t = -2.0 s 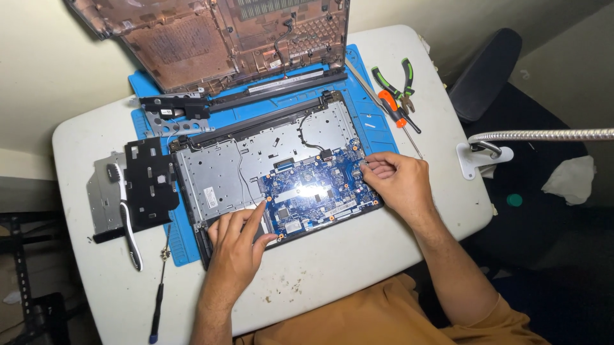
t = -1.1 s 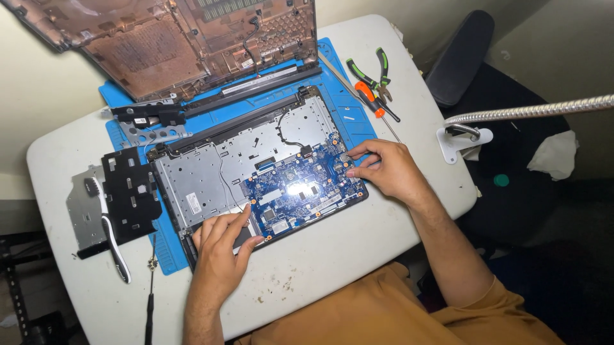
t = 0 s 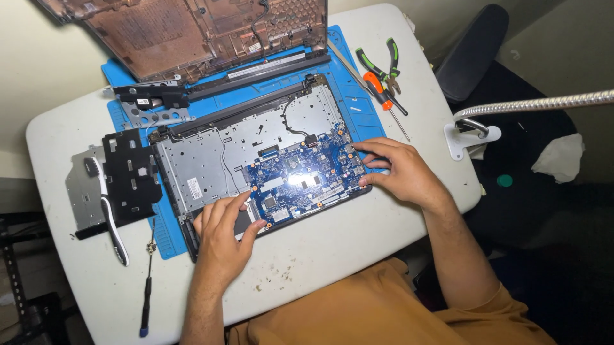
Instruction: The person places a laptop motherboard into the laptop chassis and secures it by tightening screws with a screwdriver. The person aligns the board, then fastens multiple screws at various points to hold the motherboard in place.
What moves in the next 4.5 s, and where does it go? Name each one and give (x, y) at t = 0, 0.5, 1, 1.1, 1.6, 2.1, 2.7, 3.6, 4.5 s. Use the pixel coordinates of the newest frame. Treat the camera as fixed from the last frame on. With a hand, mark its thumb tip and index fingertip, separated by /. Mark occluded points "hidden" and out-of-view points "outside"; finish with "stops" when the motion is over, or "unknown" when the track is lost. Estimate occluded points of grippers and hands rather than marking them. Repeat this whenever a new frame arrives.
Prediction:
left hand: (262, 222)/(250, 194) (261, 223)/(249, 194) (266, 225)/(252, 196) (266, 224)/(252, 199) (261, 222)/(254, 200) (260, 220)/(253, 198) (262, 211)/(256, 193) (260, 207)/(250, 186) (145, 280)/(142, 276)
right hand: (359, 183)/(353, 145) (360, 182)/(352, 145) (362, 184)/(353, 147) (361, 182)/(355, 147) (343, 180)/(338, 155) (343, 181)/(340, 159) (331, 175)/(323, 163) (331, 177)/(318, 166) (287, 211)/(312, 212)

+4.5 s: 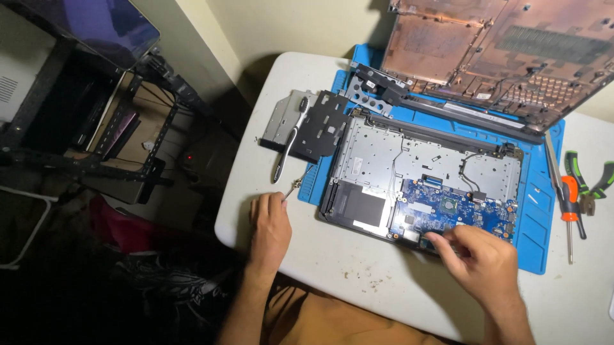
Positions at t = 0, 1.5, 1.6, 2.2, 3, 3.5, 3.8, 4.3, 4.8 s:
black screwdriver with blue cap: (284, 199) (425, 213) (425, 214) (421, 221) (415, 219) (421, 220) (414, 223) (412, 218) (404, 180)
left hand: (283, 203)/(284, 199) (407, 208)/(428, 208) (410, 208)/(428, 209) (407, 220)/(424, 216) (397, 213)/(416, 215) (406, 217)/(423, 219) (410, 227)/(413, 215) (401, 222)/(401, 213) (389, 178)/(380, 173)
right hand: (431, 236)/(451, 252) (460, 217)/(457, 211) (465, 216)/(454, 213) (452, 224)/(448, 218) (490, 221)/(484, 220) (472, 222)/(468, 222) (471, 220)/(465, 217) (466, 215)/(459, 211) (478, 205)/(467, 190)

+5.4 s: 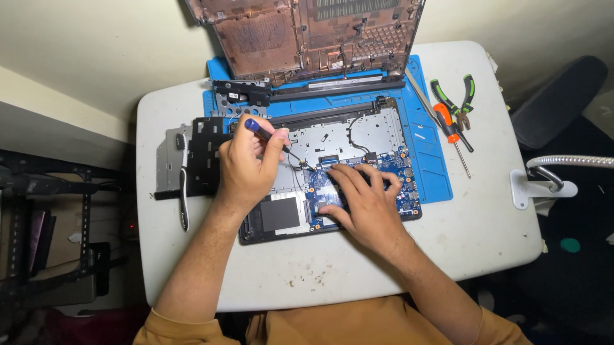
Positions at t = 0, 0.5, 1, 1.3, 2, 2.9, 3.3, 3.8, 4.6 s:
black screwdriver with blue cap: (285, 149) (288, 150) (295, 148) (307, 161) (308, 161) hidden hidden hidden hidden
left hand: (281, 130)/(273, 134) (289, 132)/(279, 135) (297, 148)/(298, 139) (294, 133)/(293, 143) (306, 144)/(297, 144) (314, 140)/(301, 152) (323, 149)/(312, 159) (312, 139)/(317, 151) (313, 140)/(316, 151)
right hand: (320, 208)/(331, 173) (319, 208)/(327, 175) (320, 206)/(329, 175) (320, 207)/(329, 176) (321, 207)/(329, 176) (320, 210)/(329, 177) (339, 193)/(342, 163) (362, 154)/(356, 149) (374, 151)/(357, 143)

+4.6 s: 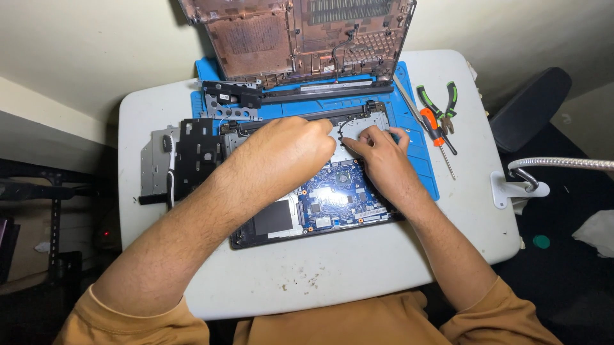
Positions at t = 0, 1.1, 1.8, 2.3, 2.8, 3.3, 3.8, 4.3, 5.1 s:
black screwdriver with blue cap: hidden hidden hidden hidden (308, 162) (303, 159) (307, 159) (304, 160) (292, 171)
left hand: (310, 140)/(313, 151) (308, 140)/(312, 151) (311, 140)/(316, 152) (315, 143)/(313, 155) (301, 140)/(303, 152) (301, 140)/(299, 147) (304, 144)/(302, 150) (296, 149)/(288, 150) (282, 174)/(271, 174)
right hand: (365, 152)/(348, 145) (360, 151)/(348, 146) (361, 152)/(349, 149) (365, 147)/(356, 148) (373, 139)/(370, 131) (390, 140)/(388, 135) (387, 142)/(386, 136) (385, 143)/(384, 138) (369, 157)/(365, 149)

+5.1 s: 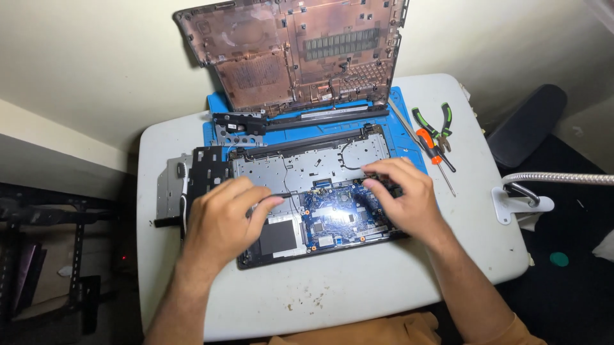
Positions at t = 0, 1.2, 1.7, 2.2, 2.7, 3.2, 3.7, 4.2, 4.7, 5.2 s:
black screwdriver with blue cap: (290, 195) (296, 223) (301, 226) (302, 228) (306, 229) (289, 225) (302, 231) (301, 228) (304, 212) (320, 168)
left hand: (280, 198)/(271, 198) (286, 228)/(275, 235) (288, 230)/(278, 241) (295, 232)/(278, 243) (302, 234)/(283, 242) (274, 229)/(265, 242) (286, 234)/(279, 243) (284, 227)/(277, 241) (295, 216)/(291, 216) (305, 165)/(311, 165)
right hand: (364, 179)/(360, 171) (340, 213)/(342, 205) (341, 217)/(347, 208) (342, 213)/(343, 208) (345, 214)/(347, 217) (374, 200)/(382, 199) (367, 207)/(379, 205) (379, 201)/(375, 208) (363, 198)/(367, 191) (383, 176)/(377, 172)

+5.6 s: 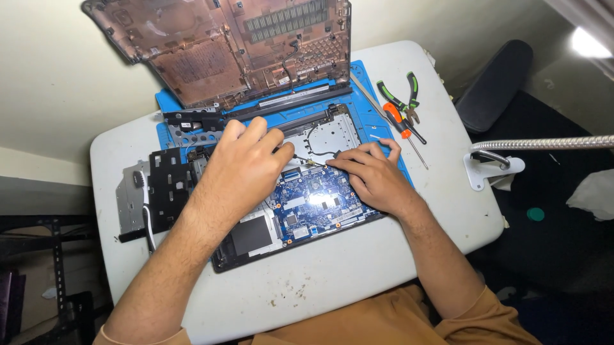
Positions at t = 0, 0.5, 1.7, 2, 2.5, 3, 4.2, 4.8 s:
black screwdriver with blue cap: (296, 157) (309, 160) (317, 158) (290, 148) (285, 182) (287, 185) (279, 161) (309, 153)
left hand: (280, 151)/(284, 152) (299, 149)/(300, 152) (311, 136)/(307, 145) (282, 146)/(282, 147) (277, 187)/(281, 182) (275, 191)/(279, 186) (266, 157)/(268, 162) (300, 140)/(295, 145)
right hand: (352, 170)/(334, 167) (349, 173)/(333, 172) (353, 171)/(335, 167) (345, 168)/(354, 142) (346, 163)/(349, 155) (350, 167)/(352, 156) (348, 168)/(334, 157) (349, 176)/(326, 166)

